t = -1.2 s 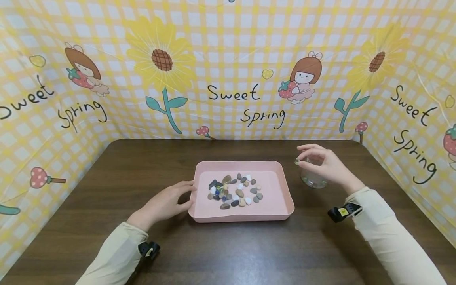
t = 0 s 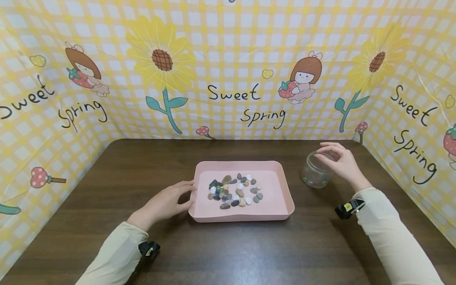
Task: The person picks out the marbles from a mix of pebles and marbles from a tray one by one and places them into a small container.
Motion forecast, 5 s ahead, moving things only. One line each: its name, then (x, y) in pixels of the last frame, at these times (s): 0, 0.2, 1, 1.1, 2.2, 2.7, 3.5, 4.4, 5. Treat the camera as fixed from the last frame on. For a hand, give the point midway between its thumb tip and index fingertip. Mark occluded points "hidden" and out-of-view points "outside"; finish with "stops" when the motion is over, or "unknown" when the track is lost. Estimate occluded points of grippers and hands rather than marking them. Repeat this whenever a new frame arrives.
right hand: (308, 154) (307, 155) (305, 157) (305, 156) (261, 155) (240, 161) (224, 174) (220, 189) (219, 189)

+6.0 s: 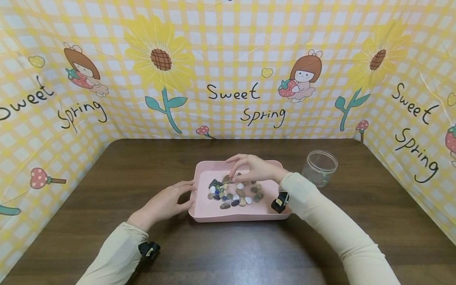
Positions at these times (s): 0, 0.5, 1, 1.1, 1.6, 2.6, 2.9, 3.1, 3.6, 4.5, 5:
dark red marble: (231, 180) (235, 177) (241, 176) (241, 176) (249, 173) (266, 171) (272, 169) (277, 166) (289, 164) (313, 156) (321, 154)
right hand: (225, 179) (229, 177) (235, 176) (236, 175) (242, 173) (259, 171) (265, 170) (270, 167) (283, 164) (306, 157) (314, 154)

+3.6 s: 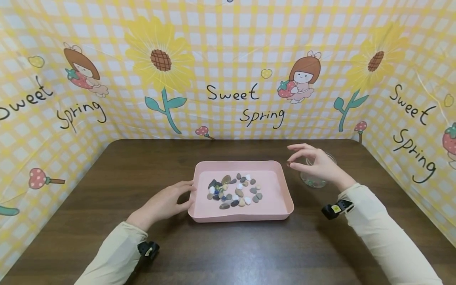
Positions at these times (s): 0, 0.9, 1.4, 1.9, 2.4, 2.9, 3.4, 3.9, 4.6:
dark red marble: (289, 165) (312, 156) (320, 154) (323, 154) (325, 155) (326, 155) hidden hidden hidden
right hand: (282, 164) (305, 157) (313, 155) (315, 155) (316, 155) (319, 155) (320, 153) (302, 144) (261, 150)

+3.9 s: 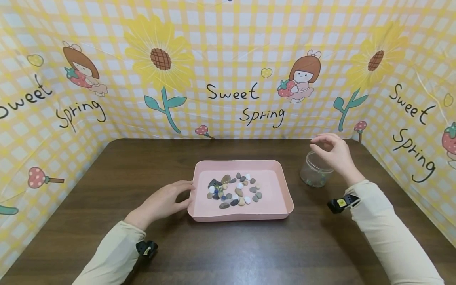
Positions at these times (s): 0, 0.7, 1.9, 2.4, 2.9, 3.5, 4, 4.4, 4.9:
blue marble: (223, 198) (223, 198) (223, 198) (223, 198) (223, 197) (223, 196) (225, 186) (230, 180) (234, 178)
right hand: (302, 143) (261, 149) (223, 178) (217, 191) (216, 196) (216, 194) (218, 186) (224, 180) (229, 178)

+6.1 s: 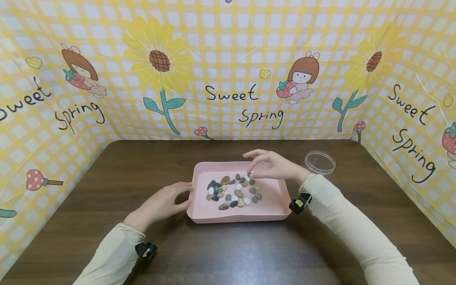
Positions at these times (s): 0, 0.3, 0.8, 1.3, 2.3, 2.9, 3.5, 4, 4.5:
blue marble: (249, 174) (254, 173) (264, 171) (276, 169) (297, 164) (307, 160) (321, 153) (326, 156) hidden
right hand: (242, 175) (246, 173) (257, 171) (269, 169) (290, 162) (300, 160) (313, 153) (318, 156) (311, 150)

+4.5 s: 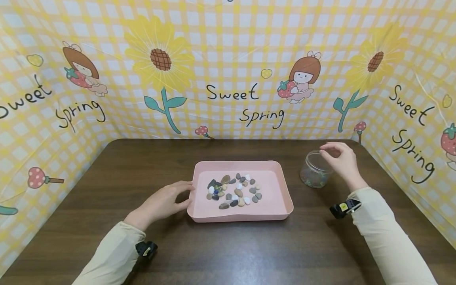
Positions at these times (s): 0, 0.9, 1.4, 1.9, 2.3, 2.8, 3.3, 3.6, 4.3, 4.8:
clear greenish marble: (220, 190) (220, 190) (220, 190) (220, 190) (220, 190) (219, 189) (220, 189) (221, 186) (225, 177) (231, 173)
right hand: (311, 149) (247, 156) (226, 167) (218, 176) (214, 183) (214, 187) (215, 188) (215, 186) (219, 177) (226, 173)

